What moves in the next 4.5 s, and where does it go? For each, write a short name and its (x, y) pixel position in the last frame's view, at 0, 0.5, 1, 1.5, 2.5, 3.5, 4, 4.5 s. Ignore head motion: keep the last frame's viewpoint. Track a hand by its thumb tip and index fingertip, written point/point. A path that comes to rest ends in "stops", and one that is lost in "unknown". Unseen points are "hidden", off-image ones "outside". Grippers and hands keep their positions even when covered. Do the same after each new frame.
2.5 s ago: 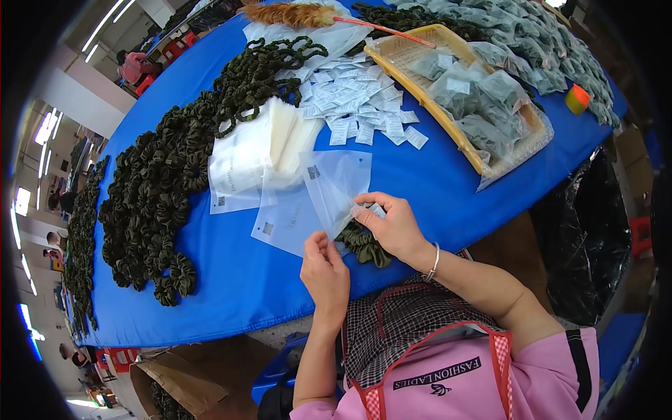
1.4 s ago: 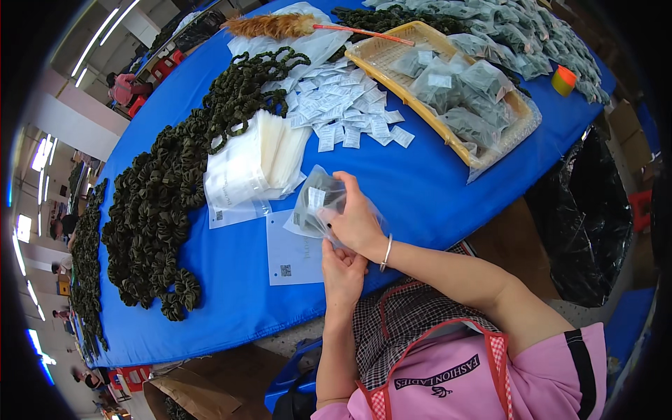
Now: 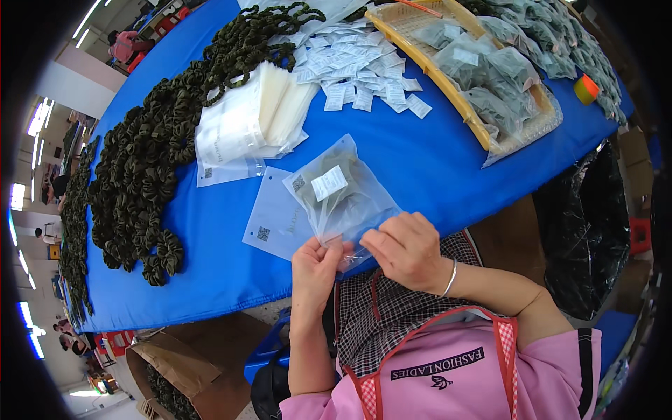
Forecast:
frosted plastic bag: (340, 197) (344, 195) (330, 185) (345, 191) (342, 184) (339, 191) stops
green scrunchie with white sachet: (333, 184) (335, 183) (323, 174) (331, 174) (345, 187) (345, 192) (342, 188) (340, 186)
clear plastic peel strip: hidden hidden hidden hidden (379, 192) (388, 198) (413, 198) (409, 194)
left hand: (337, 238)/(343, 240) (329, 238)/(345, 234) (308, 217)/(322, 208) (287, 232)/(273, 217) (318, 215)/(323, 230) (318, 221)/(324, 227) (316, 223)/(322, 231) (314, 218)/(315, 230)
right hand: (373, 245)/(371, 236) (354, 261)/(347, 250) (366, 256)/(364, 254) (596, 200)/(599, 204) (371, 168)/(379, 173) (373, 169)/(380, 175) (378, 180)/(383, 188) (374, 176)/(384, 184)

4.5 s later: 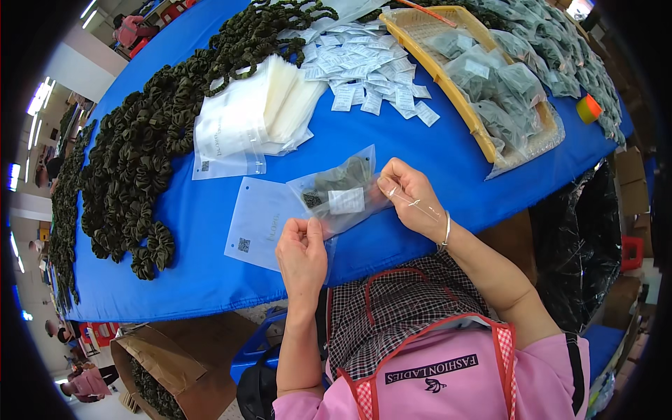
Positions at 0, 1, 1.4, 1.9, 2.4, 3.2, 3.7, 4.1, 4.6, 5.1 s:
frosted plastic bag: (338, 193) (356, 179) (336, 183) (340, 185) (365, 160) (447, 39) stops
green scrunchie with white sachet: (342, 189) (362, 175) (338, 181) (337, 183) (366, 149) (447, 38) stops
frosted plastic bag: (265, 223) (265, 223) (265, 223) (265, 223) (263, 218) (263, 213) (265, 212) (249, 209) stops
large green scrunchie: (161, 246) (161, 246) (161, 246) (161, 246) (161, 246) (161, 246) (161, 246) (161, 246) (289, 213) (356, 214)
small white sachet: hidden hidden hidden hidden hidden hidden hidden (340, 40) (325, 215) (364, 210)
thin green hair tie: hidden hidden hidden hidden hidden hidden (304, 59) (334, 62) (322, 233) hidden
clear plastic peel strip: (412, 202) (400, 160) (437, 158) hidden hidden hidden hidden hidden hidden hidden
left hand: (314, 220)/(314, 232) (370, 191)/(359, 153) (362, 190)/(352, 155) (299, 219)/(281, 197) (317, 216)/(287, 194) (327, 219)/(305, 198) (336, 225)/(313, 202) (245, 237)/(225, 226) (265, 225)/(274, 204) (327, 237)/(317, 221)
right hand: (378, 181)/(387, 190) (406, 178)/(409, 154) (447, 168)/(441, 174) (573, 236)/(573, 230) (375, 159)/(376, 138) (340, 105)/(338, 100) (300, 45)/(297, 44) (334, 45)/(329, 42) (318, 205)/(305, 192) (358, 208)/(358, 181)

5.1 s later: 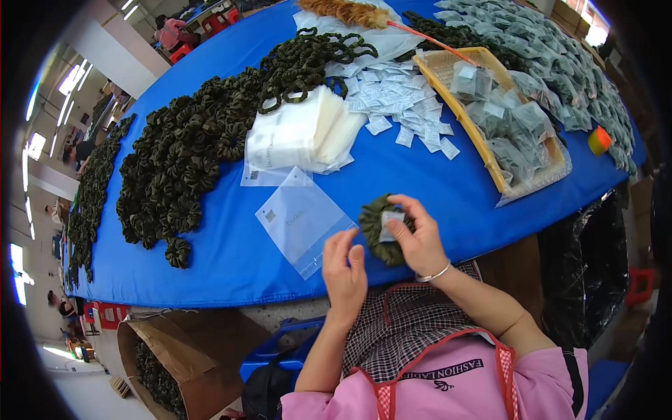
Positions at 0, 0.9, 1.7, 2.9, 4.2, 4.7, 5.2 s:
frosted plastic bag: (302, 220) (317, 215) (330, 227) stops
large green scrunchie: (384, 229) (360, 258) (356, 263) (411, 200) stops
small white sachet: (392, 225) (363, 255) (359, 262) (414, 183) (413, 198) stops
wire mesh basket: (90, 357) (90, 357) (90, 357) (90, 357) (571, 30) outside outside
batch of green hair ties: (90, 357) (90, 357) (90, 357) (90, 357) (500, 35) (485, 19) (468, 34)
left hand: (359, 244)/(352, 231) (338, 234)/(335, 234) (314, 104)/(291, 83) (160, 362)/(176, 317) (443, 56)/(450, 60) (424, 116)/(419, 117) (356, 149)/(358, 146)
right hand: (387, 222)/(389, 201) (361, 262)/(351, 241) (357, 266)/(349, 246) (413, 188)/(415, 169) (543, 91)/(530, 77) (510, 20)/outside (533, 15)/outside

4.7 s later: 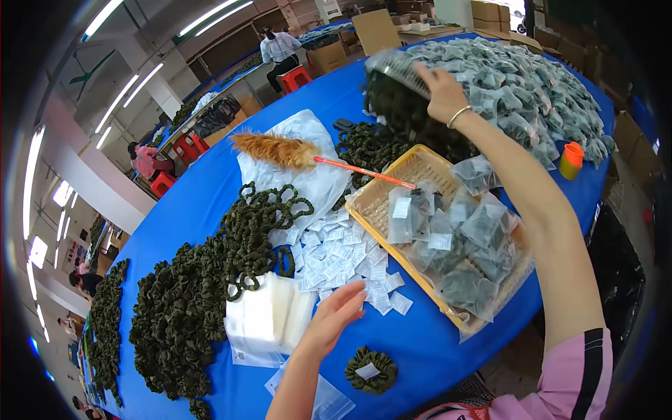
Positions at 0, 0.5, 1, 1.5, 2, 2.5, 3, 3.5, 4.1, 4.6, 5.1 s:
frosted plastic bag: (320, 399) (320, 399) (320, 399) (320, 399) (320, 399) (320, 399) (320, 399) (320, 399) (320, 399) (333, 376) (325, 376)
large green scrunchie: (371, 371) (371, 371) (371, 371) (371, 371) (371, 371) (371, 371) (369, 365) (372, 367) (369, 375) outside (368, 418)
small white sachet: (368, 371) (368, 371) (368, 371) (368, 371) (368, 371) (368, 371) (374, 383) (375, 366) (375, 370) outside (359, 408)
wire mesh basket: (404, 82) (395, 69) (205, 298) outside hidden hidden hidden hidden hidden hidden hidden
batch of green hair ties: (407, 110) (397, 133) stops
left hand: (360, 297)/(362, 285) (310, 339)/(314, 328) (250, 340)/(255, 319) outside outside (343, 375)/(337, 368) (362, 372)/(348, 365) (362, 373)/(354, 371) (336, 399)/(326, 393) (353, 400)/(347, 392) (339, 386)/(337, 384)
right hand: (434, 94)/(415, 63) (455, 78)/(422, 56) (317, 273)/(320, 200) (323, 200)/(319, 197) (367, 153)/(364, 139) (385, 364)/(387, 348) (382, 389)/(372, 379) (374, 368)/(382, 361) (371, 374)/(368, 357) outside (369, 411)/(350, 407)

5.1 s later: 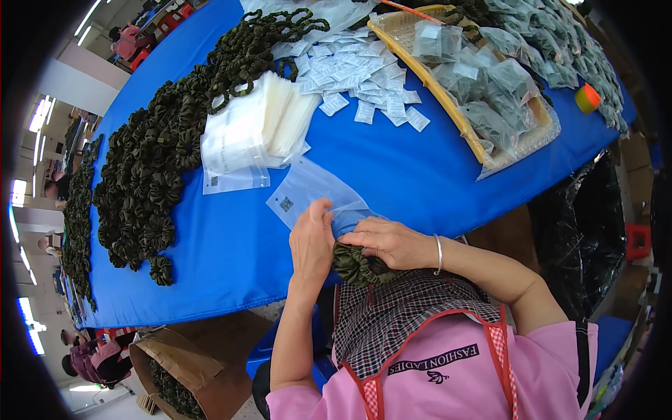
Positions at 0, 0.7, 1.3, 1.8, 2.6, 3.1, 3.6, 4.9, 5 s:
frosted plastic bag: (316, 197) (331, 178) (337, 164) (351, 181) (320, 198) (314, 200) (337, 199) (346, 189) (343, 188)
large green scrunchie: (363, 262) (366, 233) (362, 171) (356, 177) (313, 186) (307, 188) (330, 188) (343, 184) (344, 185)
small white sachet: (358, 241) (354, 201) (359, 185) (362, 173) hidden hidden (329, 190) (348, 181) (347, 184)
left hand: (330, 215)/(329, 212) (354, 229)/(356, 219) (374, 217)/(368, 211) (395, 233)/(395, 230) (329, 229)/(309, 215) (309, 226)/(296, 225) (324, 243)/(338, 248) (337, 233)/(337, 225) (335, 231)/(331, 227)
right hand: (365, 253)/(344, 242) (365, 211)/(355, 186) (372, 162)/(373, 143) (366, 181)/(381, 157) (333, 196)/(328, 188) (341, 195)/(339, 184) (349, 261)/(345, 252) (395, 218)/(380, 218) (381, 214)/(375, 212)

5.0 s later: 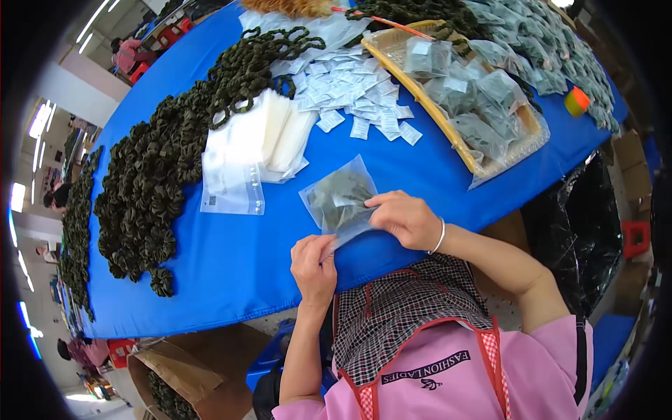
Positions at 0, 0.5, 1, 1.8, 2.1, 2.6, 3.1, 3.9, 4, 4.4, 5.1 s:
frosted plastic bag: (340, 202) (349, 218) (349, 220) (482, 59) (482, 59) (482, 59) (482, 59) hidden hidden hidden hidden
large green scrunchie: (341, 198) (350, 216) (350, 218) (481, 61) (481, 61) (481, 61) (481, 61) hidden hidden hidden hidden
small white sachet: (344, 197) (356, 222) (358, 223) hidden hidden hidden hidden hidden hidden hidden hidden
small white sachet: hidden hidden hidden hidden hidden hidden (355, 102) (326, 56) (334, 108) (357, 190) (334, 215)
thin green hair tie: hidden hidden hidden hidden hidden hidden hidden (317, 78) (332, 131) (353, 208) (337, 237)
large green scrunchie: hidden hidden hidden hidden hidden hidden hidden hidden (155, 244) (160, 245) (298, 252)
left hand: (333, 243)/(330, 239) (322, 235)/(325, 249) (326, 238)/(325, 241) (319, 237)/(315, 238) (323, 239)/(319, 239) (328, 243)/(325, 243) (335, 250)/(331, 250) (315, 243)/(309, 240) (237, 234)/(229, 230) (177, 234)/(171, 237) (291, 239)/(302, 223)
right hand: (377, 225)/(371, 223) (367, 201)/(376, 206) (366, 205)/(379, 211) (407, 124)/(407, 129) (369, 112)/(363, 109) (361, 106)/(357, 100) (363, 109)/(359, 107) (324, 62)/(319, 50) (334, 113)/(324, 107) (354, 190)/(346, 181) (324, 221)/(321, 212)

